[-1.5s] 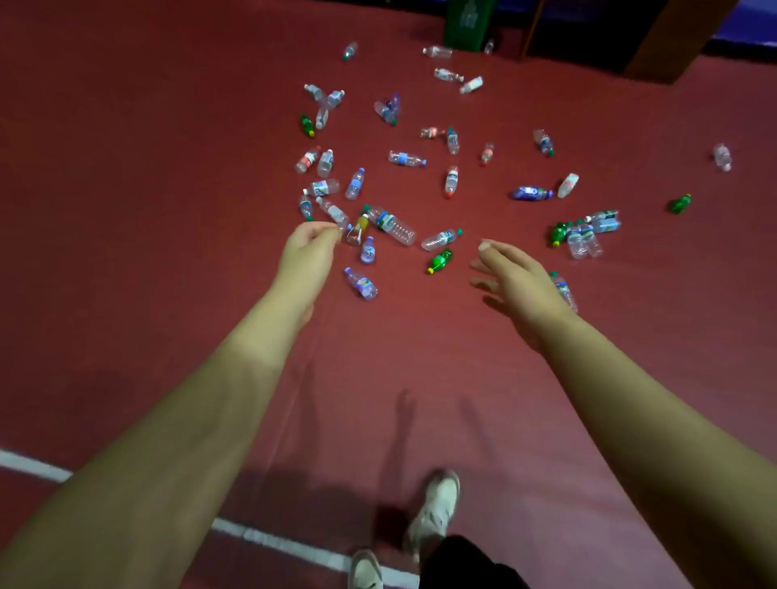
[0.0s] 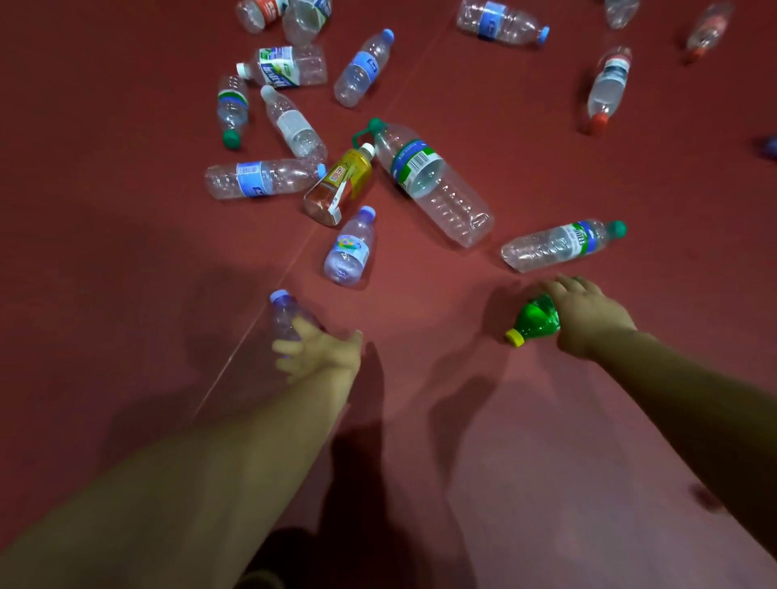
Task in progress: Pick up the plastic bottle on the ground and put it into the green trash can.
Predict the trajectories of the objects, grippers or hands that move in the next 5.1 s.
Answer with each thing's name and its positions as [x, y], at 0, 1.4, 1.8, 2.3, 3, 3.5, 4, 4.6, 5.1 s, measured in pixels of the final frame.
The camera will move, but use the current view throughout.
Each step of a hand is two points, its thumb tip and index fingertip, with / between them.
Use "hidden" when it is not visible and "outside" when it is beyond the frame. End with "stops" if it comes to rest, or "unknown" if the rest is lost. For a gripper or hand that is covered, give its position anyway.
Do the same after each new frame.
clear bottle with lavender cap and blue label: [291, 322] hidden hidden hidden hidden hidden outside outside outside
green soda bottle with yellow cap: [538, 318] hidden hidden hidden hidden hidden outside outside outside

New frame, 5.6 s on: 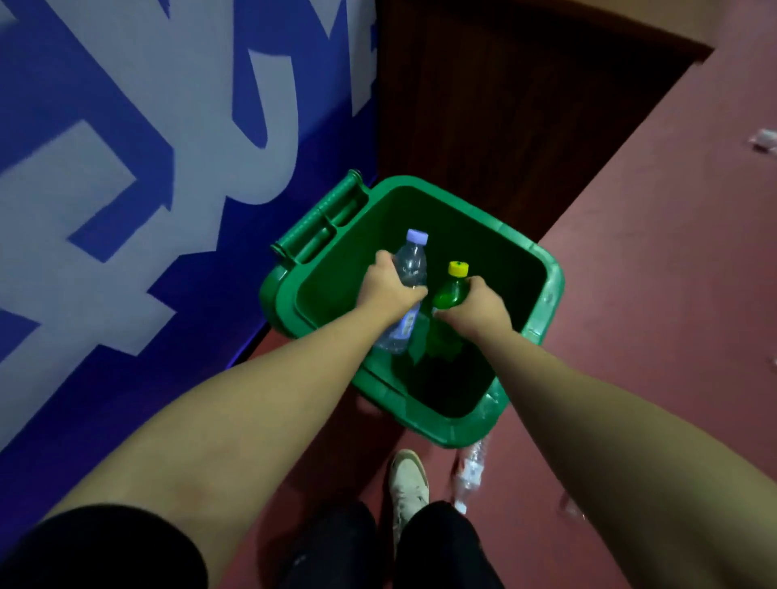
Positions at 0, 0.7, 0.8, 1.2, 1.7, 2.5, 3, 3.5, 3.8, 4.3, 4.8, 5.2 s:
clear bottle with lavender cap and blue label: [404, 289] [361, 327] [361, 327] hidden hidden hidden hidden hidden hidden hidden hidden hidden
green soda bottle with yellow cap: [450, 304] [452, 373] [453, 387] [455, 467] stops
clear water bottle with green cap: outside outside outside outside outside outside outside [432, 511] [430, 485] [411, 492] outside [635, 46]
clear bottle with white cap and pale label: [470, 474] [470, 474] [470, 474] [470, 474] [470, 474] [470, 474] [470, 474] [470, 474] [470, 464] [454, 486] outside hidden
left hand: [427, 291]/[398, 267] [447, 295]/[450, 296] [486, 307]/[493, 312] outside unknown
right hand: [431, 312]/[460, 293] [443, 323]/[445, 335] [477, 340]/[484, 354] outside unknown

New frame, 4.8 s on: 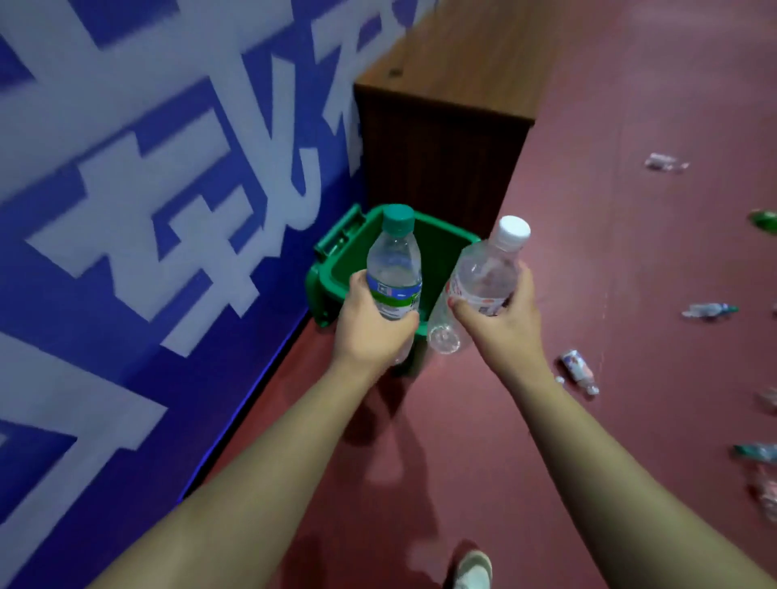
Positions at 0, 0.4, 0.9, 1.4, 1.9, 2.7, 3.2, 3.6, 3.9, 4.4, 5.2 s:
clear water bottle with green cap: [395, 283] [400, 150] [391, 240] [387, 300] [387, 300] hidden hidden hidden hidden hidden hidden
clear bottle with white cap and pale label: [478, 284] [473, 173] [422, 250] [411, 294] stops
slim clear bottle with red and white label: [549, 405] [549, 405] [549, 405] [549, 405] [549, 405] [549, 405] [549, 405] [549, 405] [557, 394] [546, 396] [607, 247]
wide bottle with colorful white label: [579, 372] [579, 372] [579, 372] [579, 372] [579, 372] [579, 372] [579, 372] [579, 372] [579, 372] [579, 364] [702, 218]
left hand: [413, 312]/[385, 283] [435, 166]/[394, 119] [404, 226]/[382, 213] [402, 235]/[384, 223] [494, 217]/[495, 207] [710, 311]/[706, 293] [694, 320]/[674, 304] [612, 364]/[591, 353] [578, 399]/[554, 386] [556, 404]/[542, 392] [652, 238]/[609, 226]
right hand: [455, 299]/[490, 263] [458, 162]/[498, 122] [399, 218]/[422, 203] [419, 224]/[443, 212] [521, 218]/[518, 214] outside [769, 299]/[763, 289] [635, 332]/[637, 325] [587, 357]/[595, 348] [570, 376]/[583, 360] [695, 228]/[708, 187]

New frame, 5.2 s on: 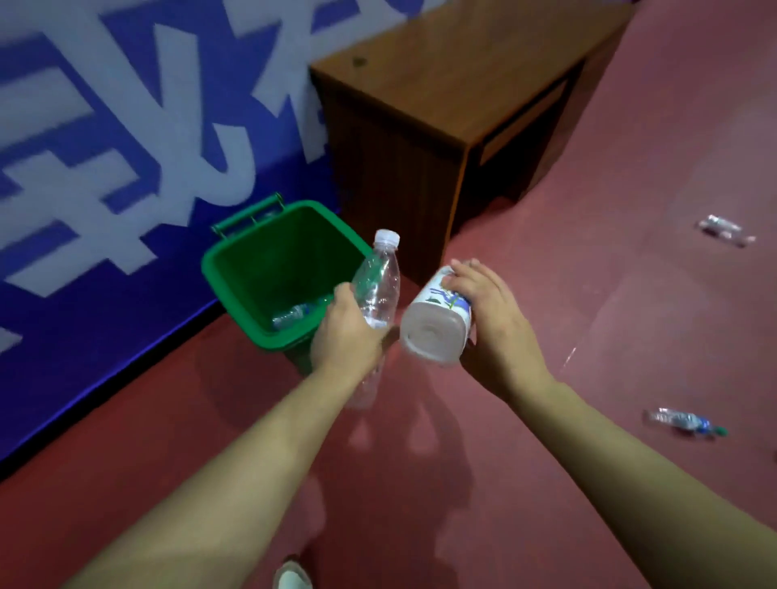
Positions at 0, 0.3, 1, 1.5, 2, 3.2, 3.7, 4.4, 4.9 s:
slim clear bottle with red and white label: [371, 316] [206, 254] [48, 126] [153, 90] [259, 239] hidden hidden hidden hidden
wide bottle with colorful white label: [439, 316] [275, 231] [33, 86] [160, 58] [286, 248] hidden hidden hidden hidden
left hand: [398, 321]/[359, 292] [224, 248]/[172, 215] [35, 110]/[28, 99] [149, 75]/[136, 62] [259, 240]/[251, 220] [258, 278]/[292, 253] unknown
right hand: [447, 326]/[448, 278] [289, 240]/[247, 177] [29, 103]/outside [127, 56]/outside [263, 249]/[306, 230] [253, 367]/[327, 372] unknown

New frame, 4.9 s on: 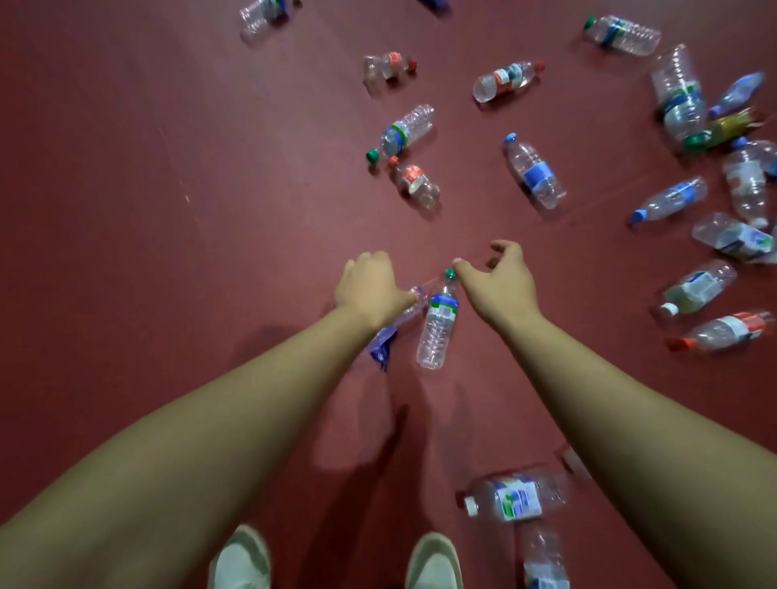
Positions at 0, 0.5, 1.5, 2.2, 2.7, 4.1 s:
purple-tinted bottle with blue cap and loose label: [395, 322] [368, 317] [356, 283] hidden hidden hidden
clear water bottle with green cap: [438, 322] [436, 324] [399, 304] hidden hidden hidden
left hand: [416, 291]/[382, 266] [376, 321]/[383, 307] [367, 297]/[324, 256] unknown
right hand: [456, 257]/[492, 243] [430, 316]/[457, 313] [385, 314]/[416, 294] unknown

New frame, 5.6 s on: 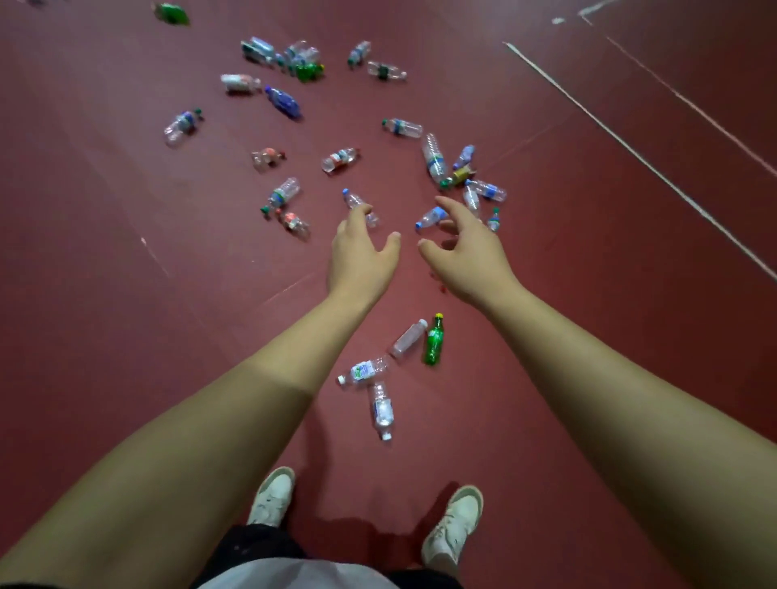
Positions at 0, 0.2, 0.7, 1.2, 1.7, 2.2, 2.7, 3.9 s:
white-capped bottle with blue, green and white label: [382, 410] [382, 410] [382, 410] [382, 410] [370, 412] [357, 408] [255, 577] hidden
white-capped bottle with blue, green and white label: [363, 370] [363, 370] [363, 370] [363, 370] [367, 375] [360, 376] [277, 419] hidden
left hand: [395, 233]/[372, 209] [384, 240]/[352, 224] [366, 312]/[333, 319] [397, 374]/[375, 387] [394, 399]/[379, 396] [368, 398]/[341, 415] [289, 521]/outside unknown
right hand: [422, 240]/[437, 196] [405, 245]/[401, 202] [368, 303]/[350, 271] [366, 366]/[350, 346] [372, 382]/[360, 367] [361, 385]/[354, 369] [274, 448]/[251, 388] unknown

